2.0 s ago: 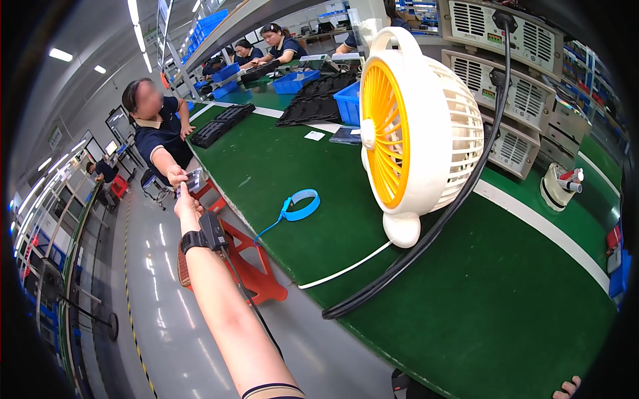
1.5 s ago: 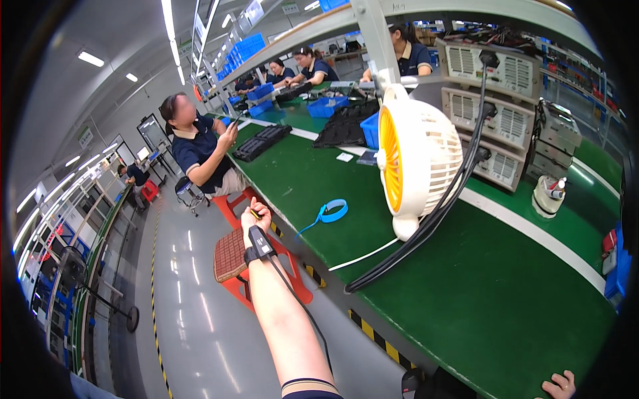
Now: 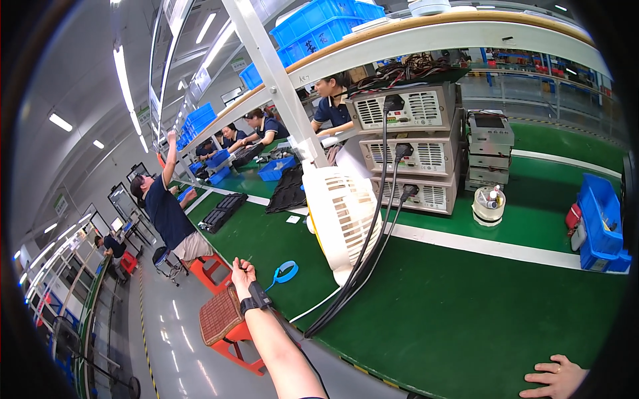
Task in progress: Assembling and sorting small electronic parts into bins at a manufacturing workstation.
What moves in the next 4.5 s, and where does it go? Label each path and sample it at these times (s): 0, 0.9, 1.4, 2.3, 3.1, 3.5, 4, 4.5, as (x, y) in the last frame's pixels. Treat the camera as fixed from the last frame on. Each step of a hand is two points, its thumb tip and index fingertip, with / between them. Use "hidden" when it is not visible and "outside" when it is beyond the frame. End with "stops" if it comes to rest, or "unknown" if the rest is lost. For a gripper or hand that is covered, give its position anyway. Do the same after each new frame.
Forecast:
small black and yellow screwdriver: (246, 262) (249, 259) (249, 260) (240, 271) (276, 293) (381, 308) hidden hidden
left hand: (231, 261)/(236, 257) (234, 252)/(243, 252) (232, 255)/(242, 256) (228, 270)/(232, 272) (262, 288)/(271, 278) (371, 293)/(379, 297) (392, 286)/(402, 293) (396, 284)/(403, 298)

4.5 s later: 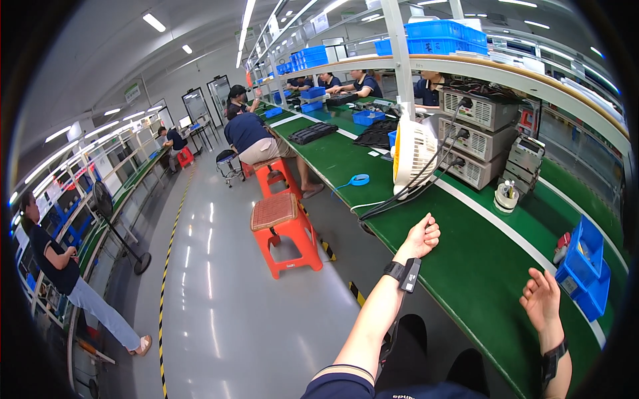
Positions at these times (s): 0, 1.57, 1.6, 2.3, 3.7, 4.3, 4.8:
left hand: (428, 213)/(429, 223) (464, 248)/(457, 263) (465, 250)/(458, 264) (404, 220)/(405, 233) (373, 155)/(382, 158) (377, 140)/(382, 144) (368, 142)/(375, 146)
right hand: (548, 268)/(533, 272) (481, 269)/(463, 279) (482, 269)/(463, 279) (481, 267)/(465, 277) (488, 279)/(474, 285) (483, 281)/(471, 286) (483, 281)/(470, 287)

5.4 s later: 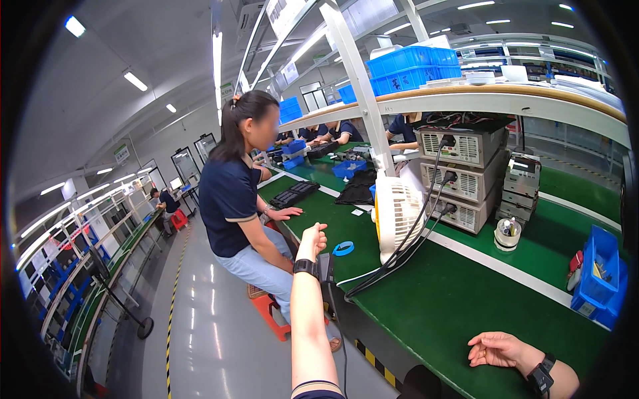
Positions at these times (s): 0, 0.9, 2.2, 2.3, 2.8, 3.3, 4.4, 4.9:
left hand: (316, 222)/(327, 225) (343, 210)/(349, 212) (325, 185)/(322, 195) (335, 186)/(331, 194) (349, 206)/(350, 209) (342, 199)/(343, 202) (391, 297)/(390, 298) (542, 357)/(550, 320)

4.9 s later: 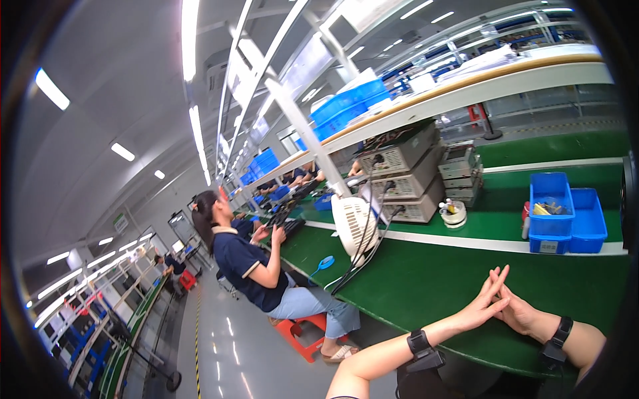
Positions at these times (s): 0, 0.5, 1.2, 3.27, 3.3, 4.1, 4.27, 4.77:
left hand: (505, 300)/(505, 268) (535, 312)/(547, 300) (522, 323)/(542, 307) (514, 288)/(529, 278) stops
right hand: (505, 288)/(492, 272) (529, 285)/(511, 293) (525, 297)/(510, 291) (527, 285)/(525, 282) stops

